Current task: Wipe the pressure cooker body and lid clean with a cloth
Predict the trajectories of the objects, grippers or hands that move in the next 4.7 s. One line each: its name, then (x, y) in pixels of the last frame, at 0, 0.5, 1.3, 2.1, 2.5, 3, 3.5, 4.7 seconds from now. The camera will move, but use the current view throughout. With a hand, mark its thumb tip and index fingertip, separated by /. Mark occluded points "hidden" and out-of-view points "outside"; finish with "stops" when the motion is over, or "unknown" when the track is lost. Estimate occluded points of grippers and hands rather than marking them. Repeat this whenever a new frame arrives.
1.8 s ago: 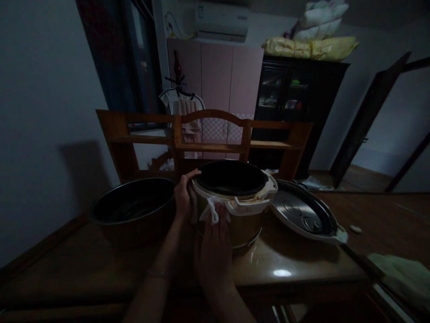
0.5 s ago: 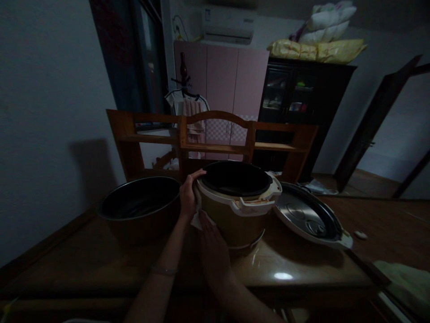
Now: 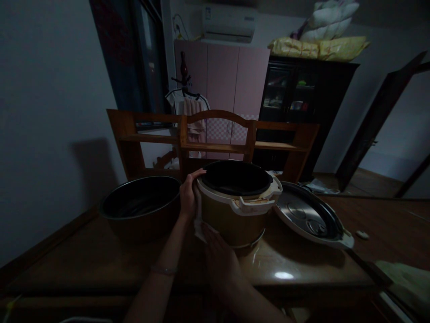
white wiping cloth: (203, 231) (215, 240) (252, 237) (267, 233) (262, 239) (242, 249) (262, 244) (206, 215)
right hand: (201, 258)/(200, 238) (219, 276)/(216, 251) (247, 262)/(241, 241) (240, 248)/(264, 229) (232, 256)/(256, 235) (209, 265)/(236, 244) (232, 264)/(256, 247) (209, 243)/(204, 223)

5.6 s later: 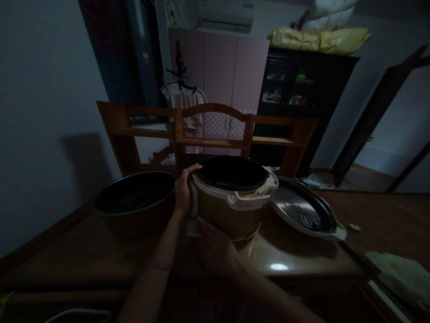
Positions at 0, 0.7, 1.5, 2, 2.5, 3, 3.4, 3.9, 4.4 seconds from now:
white wiping cloth: (193, 228) (229, 246) (273, 210) (271, 210) (274, 198) (268, 218) (265, 218) (270, 206) (246, 219)
right hand: (200, 248)/(197, 241) (241, 261)/(233, 260) (269, 229)/(271, 209) (258, 230)/(263, 209) (257, 220)/(266, 197) (249, 235)/(264, 215) (245, 236)/(259, 215) (247, 225)/(262, 205) (227, 241)/(237, 215)

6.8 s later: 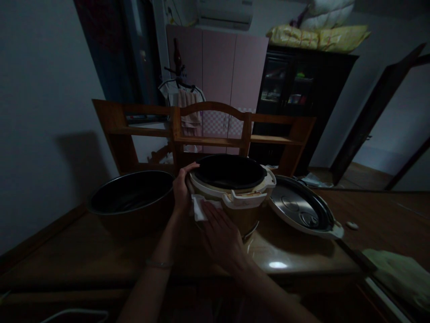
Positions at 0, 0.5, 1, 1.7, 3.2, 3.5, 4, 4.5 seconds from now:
white wiping cloth: (201, 207) (209, 221) (227, 229) (241, 226) (207, 207) (207, 216) (207, 203) (209, 214)
right hand: (205, 231)/(200, 215) (214, 244)/(206, 232) (231, 250)/(223, 235) (241, 247)/(233, 229) (212, 231)/(206, 213) (212, 240)/(206, 228) (212, 224)/(206, 212) (215, 235)/(207, 222)

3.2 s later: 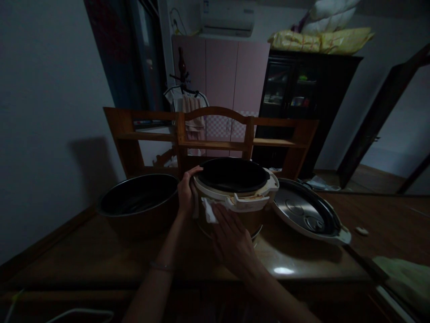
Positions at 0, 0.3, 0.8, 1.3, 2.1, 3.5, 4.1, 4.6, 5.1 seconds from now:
white wiping cloth: (210, 210) (210, 219) (210, 206) (212, 217) (198, 209) (206, 230) stops
left hand: (186, 174)/(202, 172) (186, 174)/(202, 171) (186, 174)/(202, 171) (186, 174)/(202, 171) (186, 173)/(202, 172) (202, 203)/(205, 172) stops
right hand: (215, 234)/(209, 216) (215, 243)/(209, 231) (215, 227)/(209, 215) (218, 239)/(210, 225) (202, 231)/(198, 212) (214, 251)/(206, 236) stops

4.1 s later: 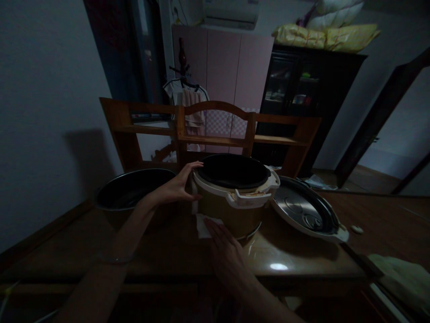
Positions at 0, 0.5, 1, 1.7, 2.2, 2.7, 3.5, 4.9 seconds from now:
white wiping cloth: (206, 226) (205, 226) (205, 226) (206, 226) (224, 222) (207, 206) (201, 216) (244, 225)
left hand: (201, 198)/(206, 166) (202, 198)/(206, 165) (202, 198)/(206, 165) (202, 198)/(205, 165) (191, 167)/(204, 167) (189, 168)/(204, 167) (188, 167)/(203, 167) (181, 169)/(204, 167)
right hand: (212, 248)/(204, 232) (211, 248)/(206, 235) (213, 247)/(205, 233) (213, 247)/(205, 234) (229, 244)/(221, 231) (215, 227)/(206, 212) (209, 238)/(204, 229) (252, 247)/(242, 244)

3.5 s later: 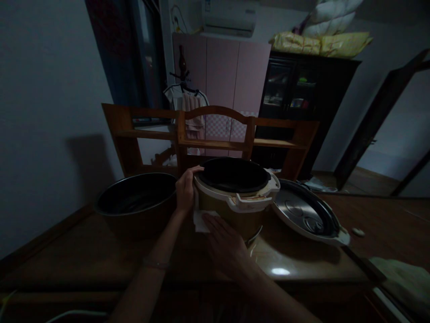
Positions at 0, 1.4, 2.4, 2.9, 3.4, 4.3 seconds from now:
white wiping cloth: (202, 221) (245, 229) (208, 212) (194, 208) (203, 220) (202, 225)
right hand: (211, 243)/(205, 234) (254, 251)/(244, 248) (219, 232)/(208, 219) (197, 226)/(194, 214) (208, 240)/(202, 230) (207, 245)/(204, 236)

